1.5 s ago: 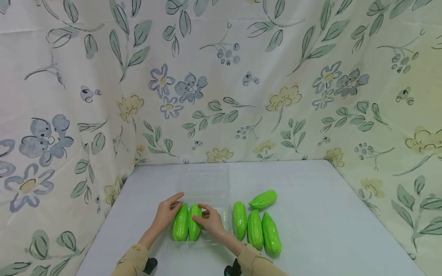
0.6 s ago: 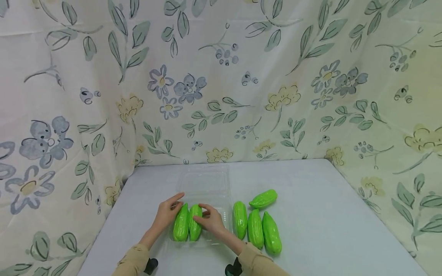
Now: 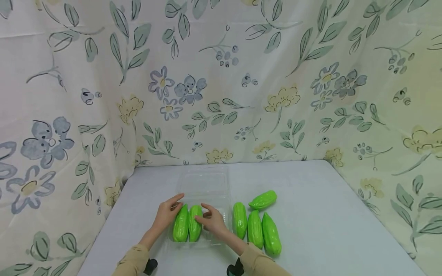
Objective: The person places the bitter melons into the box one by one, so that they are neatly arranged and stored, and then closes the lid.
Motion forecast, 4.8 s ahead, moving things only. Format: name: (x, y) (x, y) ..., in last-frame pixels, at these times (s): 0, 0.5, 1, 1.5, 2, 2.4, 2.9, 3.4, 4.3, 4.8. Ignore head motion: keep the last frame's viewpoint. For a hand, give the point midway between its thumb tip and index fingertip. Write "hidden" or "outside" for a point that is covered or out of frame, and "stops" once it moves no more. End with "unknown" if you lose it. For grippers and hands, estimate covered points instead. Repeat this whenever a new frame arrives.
right hand: (197, 212) (198, 213) (198, 214) (202, 212) (207, 213) (213, 212) (228, 209) (242, 208) (268, 205) (266, 217)

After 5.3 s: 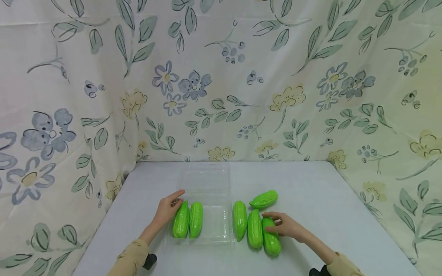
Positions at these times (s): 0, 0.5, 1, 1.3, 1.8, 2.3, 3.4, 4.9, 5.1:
green bitter melon: (271, 235) (271, 235) (271, 234) (271, 235) (271, 235) (270, 234) (274, 222) (255, 210) (250, 210)
right hand: (264, 224) (264, 225) (264, 225) (264, 225) (264, 225) (264, 225) (270, 211) (254, 199) (249, 198)

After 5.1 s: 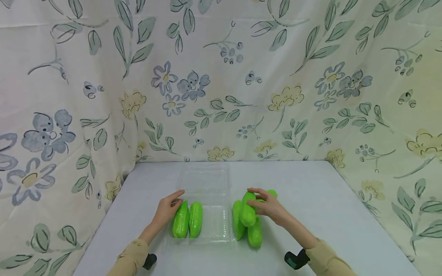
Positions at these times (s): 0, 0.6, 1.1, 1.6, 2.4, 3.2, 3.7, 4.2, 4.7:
green bitter melon: (249, 209) (233, 208) (222, 210) (217, 213) (212, 216) (211, 218) stops
right hand: (248, 198) (232, 196) (222, 198) (216, 202) (211, 205) (209, 208) (208, 210) stops

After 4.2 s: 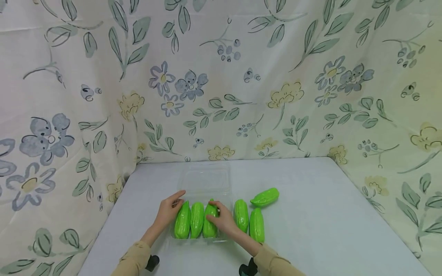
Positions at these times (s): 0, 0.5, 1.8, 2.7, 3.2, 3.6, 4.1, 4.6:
right hand: (207, 211) (206, 212) (206, 210) (205, 212) (211, 206) (220, 205) (231, 205) (243, 205)

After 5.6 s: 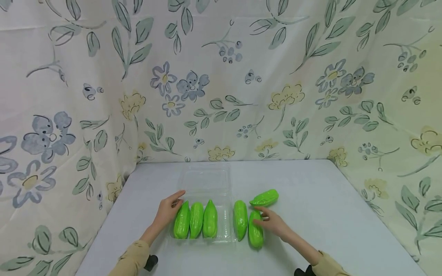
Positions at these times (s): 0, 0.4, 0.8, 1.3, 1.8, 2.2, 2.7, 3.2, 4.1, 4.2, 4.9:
green bitter melon: (256, 228) (256, 229) (255, 229) (255, 229) (256, 229) (256, 230) (257, 221) (259, 213) (248, 208) (246, 208) (234, 207)
right hand: (254, 216) (252, 218) (252, 218) (252, 218) (253, 218) (254, 218) (257, 211) (260, 202) (249, 197) (247, 196) (235, 196)

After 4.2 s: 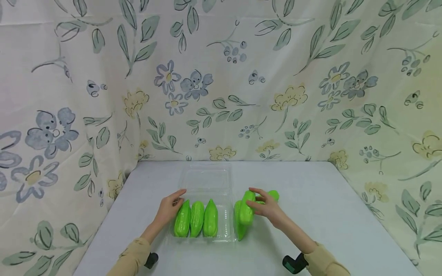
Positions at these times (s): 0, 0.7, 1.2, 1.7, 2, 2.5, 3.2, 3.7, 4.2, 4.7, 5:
green bitter melon: (247, 208) (236, 207) (230, 208) (226, 211) (223, 215) stops
right hand: (248, 197) (236, 196) (230, 197) (225, 200) (222, 204) (218, 210) (221, 208) (225, 208) (232, 208) (241, 210) (245, 210)

